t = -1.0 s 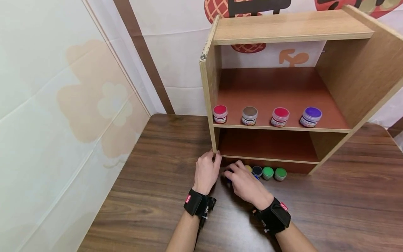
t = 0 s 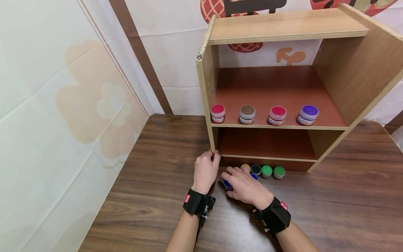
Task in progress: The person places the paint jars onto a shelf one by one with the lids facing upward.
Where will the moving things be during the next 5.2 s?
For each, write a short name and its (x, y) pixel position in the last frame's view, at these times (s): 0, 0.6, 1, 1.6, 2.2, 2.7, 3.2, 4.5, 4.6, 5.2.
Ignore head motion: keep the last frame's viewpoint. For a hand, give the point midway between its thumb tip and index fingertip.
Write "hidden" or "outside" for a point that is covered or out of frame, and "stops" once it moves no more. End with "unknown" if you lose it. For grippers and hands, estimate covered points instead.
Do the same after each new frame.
blue paint jar: (227, 184) (227, 184) (227, 183) (240, 176) (279, 160) (328, 141) (336, 134) (330, 117) stops
right hand: (216, 186) (218, 186) (217, 185) (226, 177) (267, 157) (316, 139) (326, 132) (325, 115) stops

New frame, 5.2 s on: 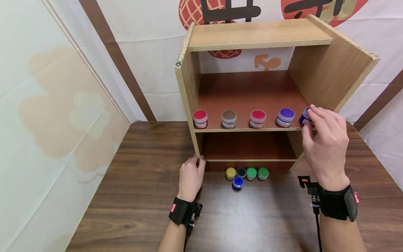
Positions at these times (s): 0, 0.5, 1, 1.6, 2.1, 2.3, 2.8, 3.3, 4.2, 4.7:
blue paint jar: (238, 183) (238, 183) (237, 185) (237, 186) (235, 193) (235, 193) (234, 194) (234, 194) (232, 190) (222, 171)
right hand: (299, 114) (245, 166) (230, 187) (228, 187) (223, 194) (222, 194) (223, 197) (223, 196) (219, 194) (209, 174)

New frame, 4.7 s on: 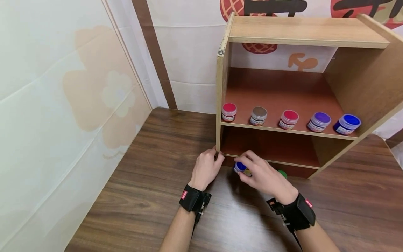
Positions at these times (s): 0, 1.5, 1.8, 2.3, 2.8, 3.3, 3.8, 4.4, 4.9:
blue paint jar: (240, 167) (226, 144) stops
yellow paint jar: (247, 171) (247, 171) (247, 171) (247, 171) (247, 171) (246, 172) (244, 174) (243, 179) (242, 179)
right hand: (227, 168) (215, 144) (216, 144) (227, 144) (237, 160) (236, 172) (235, 173) (231, 180) (231, 181)

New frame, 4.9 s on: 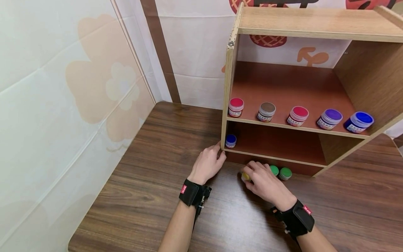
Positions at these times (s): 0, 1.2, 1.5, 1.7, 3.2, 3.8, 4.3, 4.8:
yellow paint jar: (246, 176) (248, 172) (250, 167) (252, 163) (252, 146) stops
right hand: (235, 178) (237, 172) (239, 167) (240, 162) (241, 146) (242, 144) (242, 144) (252, 147)

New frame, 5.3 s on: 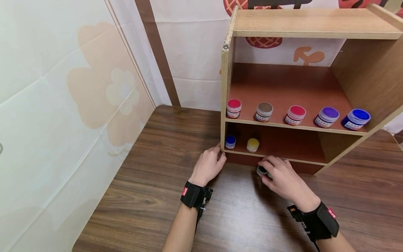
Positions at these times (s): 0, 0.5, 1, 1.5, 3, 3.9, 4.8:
black paint jar: (262, 171) (258, 174) (258, 176) (258, 176) (263, 172) (278, 159) (275, 150)
right hand: (252, 170) (247, 174) (246, 176) (246, 176) (251, 171) (265, 159) (264, 149)

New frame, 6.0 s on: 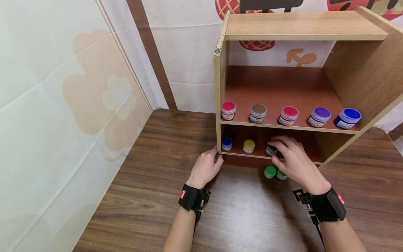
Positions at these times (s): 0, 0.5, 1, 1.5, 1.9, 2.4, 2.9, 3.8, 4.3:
light green paint jar: (270, 172) (270, 172) (267, 174) (264, 183) (264, 184) (264, 183) (267, 181) (291, 161) (295, 157)
right hand: (262, 150) (261, 168) (257, 174) (254, 183) (252, 183) (252, 183) (255, 180) (280, 161) (283, 157)

